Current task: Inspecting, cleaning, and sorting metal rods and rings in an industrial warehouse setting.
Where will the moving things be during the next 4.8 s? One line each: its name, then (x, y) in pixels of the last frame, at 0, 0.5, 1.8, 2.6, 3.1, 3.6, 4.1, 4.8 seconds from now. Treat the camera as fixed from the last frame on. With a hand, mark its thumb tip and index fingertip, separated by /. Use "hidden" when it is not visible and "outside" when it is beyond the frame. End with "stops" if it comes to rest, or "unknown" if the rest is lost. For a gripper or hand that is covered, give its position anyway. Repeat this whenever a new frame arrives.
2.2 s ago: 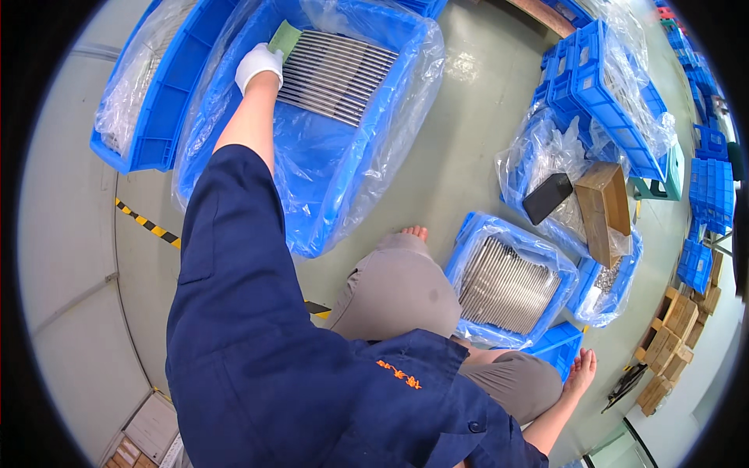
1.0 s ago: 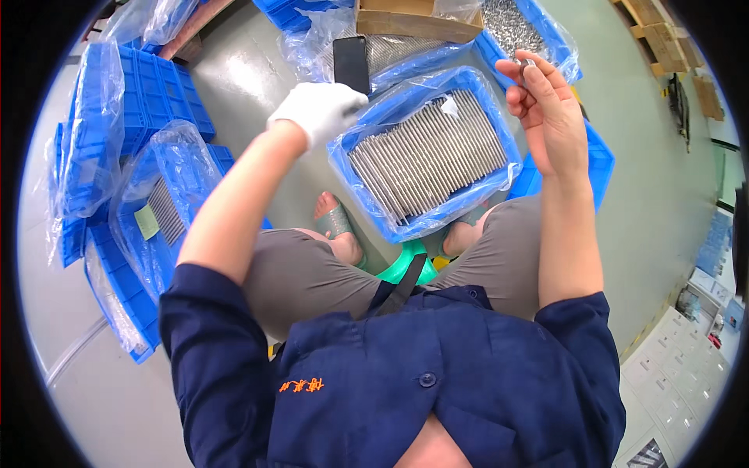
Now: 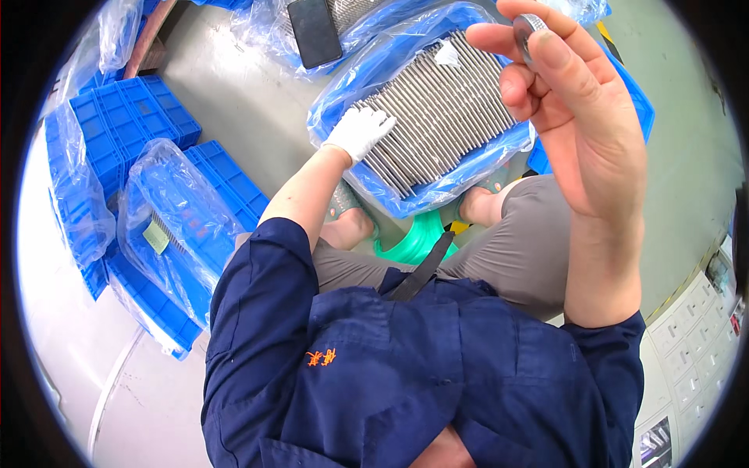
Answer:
small steel ring gauge: (530, 39) (516, 32) hidden hidden hidden hidden hidden hidden
bunch of steel rods: (389, 167) (388, 162) (279, 103) (318, 104) (385, 185) (410, 177) (422, 84) (285, 206)
left hand: (373, 132)/(387, 122) (373, 138)/(371, 137) (308, 168)/(329, 153) (316, 151)/(333, 131) (356, 289)/(413, 273) (362, 259)/(430, 234) (342, 212)/(383, 199) (306, 182)/(317, 190)
right hand: (531, 26)/(500, 12) (513, 21)/(493, 11) (364, 69)/(338, 60) outside/(470, 11) (356, 106)/(310, 121) (415, 56)/(379, 92) outside (398, 277)/(387, 249)

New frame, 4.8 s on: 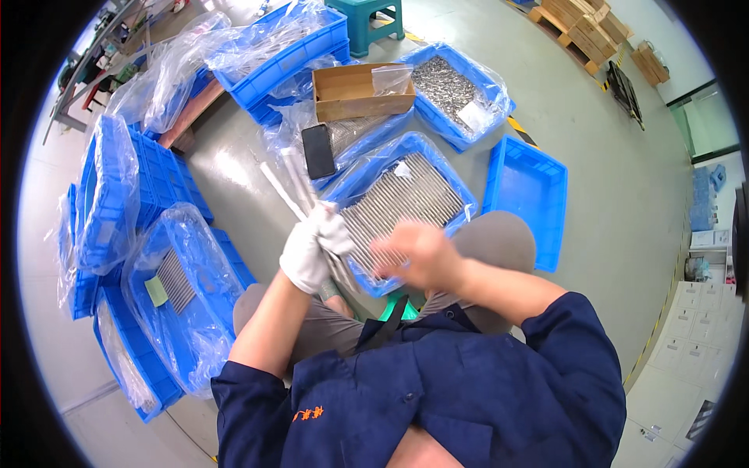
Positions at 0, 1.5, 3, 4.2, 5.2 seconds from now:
small steel ring gauge: hidden hidden (393, 122) (386, 120) (404, 143)
bunch of steel rods: (316, 222) (342, 188) (329, 189) (322, 185) (320, 198)
left hand: (331, 208)/(336, 214) (345, 211)/(363, 220) (344, 213)/(347, 218) (331, 212)/(333, 223) (321, 226)/(319, 231)
right hand: (382, 258)/(375, 238) (344, 158)/(341, 174) (390, 125)/(384, 114) (389, 129)/(377, 113) (408, 158)/(389, 136)

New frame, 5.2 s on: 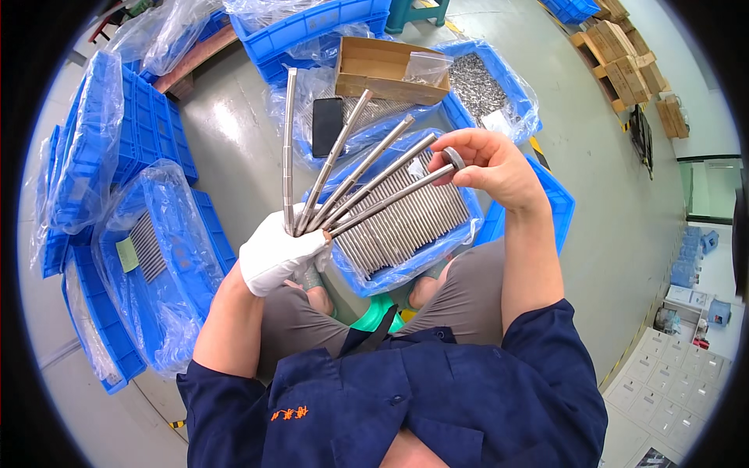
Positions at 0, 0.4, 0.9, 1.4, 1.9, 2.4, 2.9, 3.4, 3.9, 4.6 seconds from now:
small steel ring gauge: (453, 159) (450, 163) (387, 185) (442, 135) (403, 164) (446, 125) (441, 147) (394, 187) (447, 148) (449, 160)
bunch of steel rods: (334, 197) (334, 196) (334, 191) (350, 185) (343, 183) (356, 203) (365, 210) (370, 212) (389, 233) (390, 241)
left hand: (331, 232)/(325, 235) (331, 230)/(325, 236) (337, 227)/(331, 232) (335, 213)/(331, 218) (338, 208)/(334, 213) (340, 221)/(336, 238) (347, 230)/(343, 248) (356, 230)/(350, 251) (366, 249)/(353, 277) (365, 258)/(355, 286)
right hand: (454, 179)/(436, 145) (446, 186)/(431, 151) (399, 191)/(386, 162) (445, 137)/(425, 122) (407, 179)/(393, 157) (453, 133)/(436, 114) (445, 158)/(424, 134) (407, 201)/(388, 174) (459, 155)/(428, 130) (456, 177)/(429, 143)

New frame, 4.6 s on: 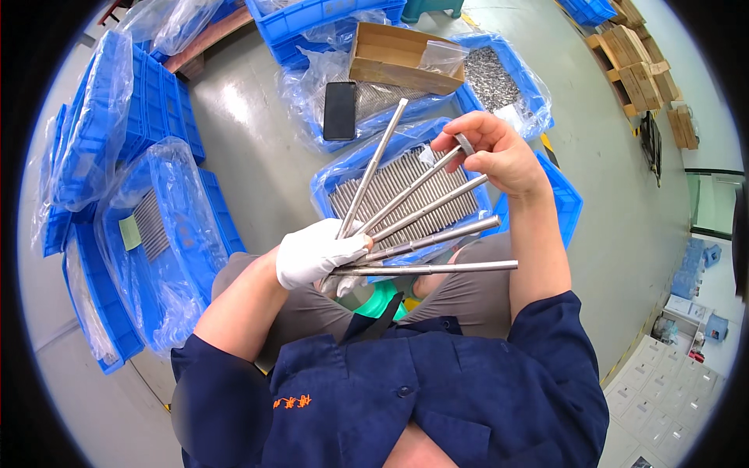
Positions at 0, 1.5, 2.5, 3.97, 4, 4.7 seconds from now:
small steel ring gauge: (465, 145) (495, 107) (497, 124) hidden hidden (394, 152)
bunch of steel rods: (400, 223) (409, 238) (418, 257) (420, 149) (416, 148) (344, 155)
left hand: (375, 240)/(363, 268) (390, 257)/(375, 284) (401, 278)/(385, 305) (399, 184)/(423, 213) (402, 191)/(423, 219) (353, 188)/(355, 186)
right hand: (471, 162)/(445, 128) (492, 123)/(473, 96) (502, 142)/(483, 115) (388, 162)/(386, 170) (384, 167)/(381, 173) (405, 159)/(388, 145)

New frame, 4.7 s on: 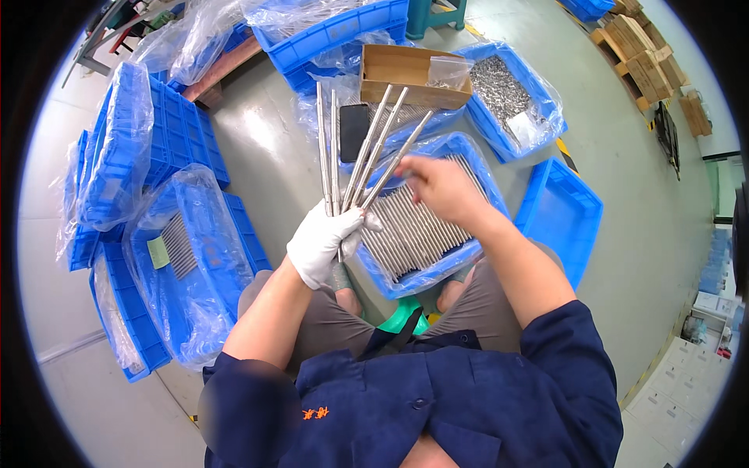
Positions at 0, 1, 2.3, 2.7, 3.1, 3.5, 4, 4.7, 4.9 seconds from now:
small steel ring gauge: (404, 171) (405, 160) (467, 133) (452, 147) (417, 181) (454, 129) (442, 160) (461, 137) (457, 136)
bunch of steel rods: (353, 178) (353, 179) (362, 192) (386, 207) (389, 211) (410, 233) (414, 241) (412, 230) (409, 229)
left hand: (364, 209)/(367, 206) (364, 210)/(365, 206) (360, 203)/(359, 225) (376, 222)/(371, 238) (378, 230)/(374, 239) (391, 247)/(381, 275) (389, 248)/(382, 280) (390, 247)/(377, 270) (389, 244)/(374, 260)
right hand: (415, 177)/(398, 164) (410, 172)/(394, 144) (465, 145)/(451, 123) (456, 156)/(440, 130) (423, 200)/(409, 170) (462, 131)/(448, 115) (442, 182)/(429, 161) (466, 143)/(449, 123) (460, 142)/(444, 126)

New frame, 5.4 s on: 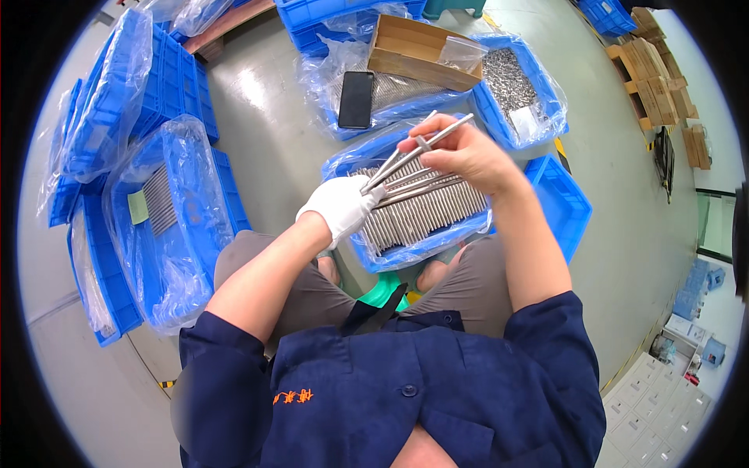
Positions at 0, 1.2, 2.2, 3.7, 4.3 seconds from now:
bunch of steel rods: (398, 179) (142, 265) (159, 251) stops
left hand: (379, 191)/(367, 201) (151, 270)/(153, 271) (195, 231)/(178, 213) (155, 235)/(157, 239) (168, 141)/(196, 102)
right hand: (427, 151)/(419, 129) (577, 149)/(570, 147) (574, 159)/(570, 161) (569, 161)/(565, 158) (314, 213)/(315, 169)

